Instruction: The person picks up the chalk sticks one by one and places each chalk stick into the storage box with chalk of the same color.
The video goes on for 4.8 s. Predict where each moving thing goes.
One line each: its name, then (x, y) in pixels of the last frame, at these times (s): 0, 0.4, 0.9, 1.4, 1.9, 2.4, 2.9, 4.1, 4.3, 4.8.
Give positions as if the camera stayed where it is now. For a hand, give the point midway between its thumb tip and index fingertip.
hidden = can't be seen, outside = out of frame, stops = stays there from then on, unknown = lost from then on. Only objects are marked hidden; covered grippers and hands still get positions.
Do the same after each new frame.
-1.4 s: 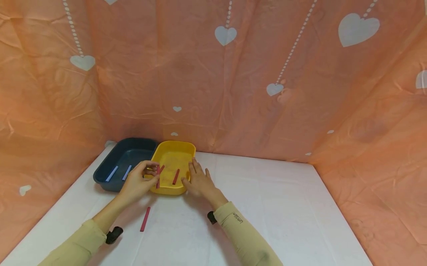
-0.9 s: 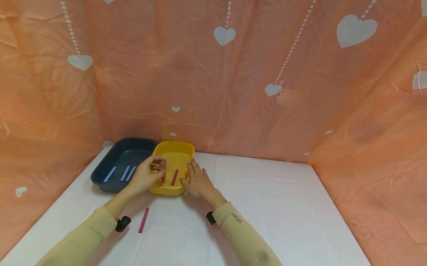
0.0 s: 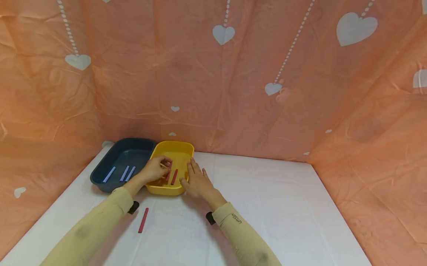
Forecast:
red chalk stick: (168, 174) (168, 174) hidden hidden hidden (159, 175) stops
left hand: (168, 167) (169, 169) (169, 172) (169, 170) (167, 168) (156, 174) (146, 190) (146, 215) stops

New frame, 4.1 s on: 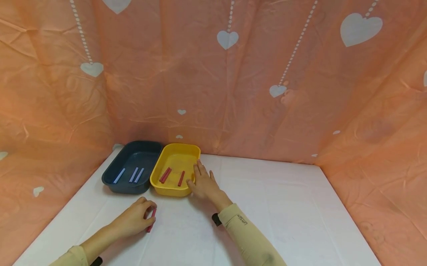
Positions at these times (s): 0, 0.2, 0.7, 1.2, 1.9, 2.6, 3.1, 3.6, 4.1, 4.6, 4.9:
red chalk stick: (152, 219) (152, 220) (152, 220) (152, 218) (156, 199) (164, 182) (169, 173) (173, 174) (173, 176) stops
left hand: (154, 215) (153, 216) (154, 215) (153, 212) (156, 193) (162, 176) (167, 168) (172, 169) (174, 172) stops

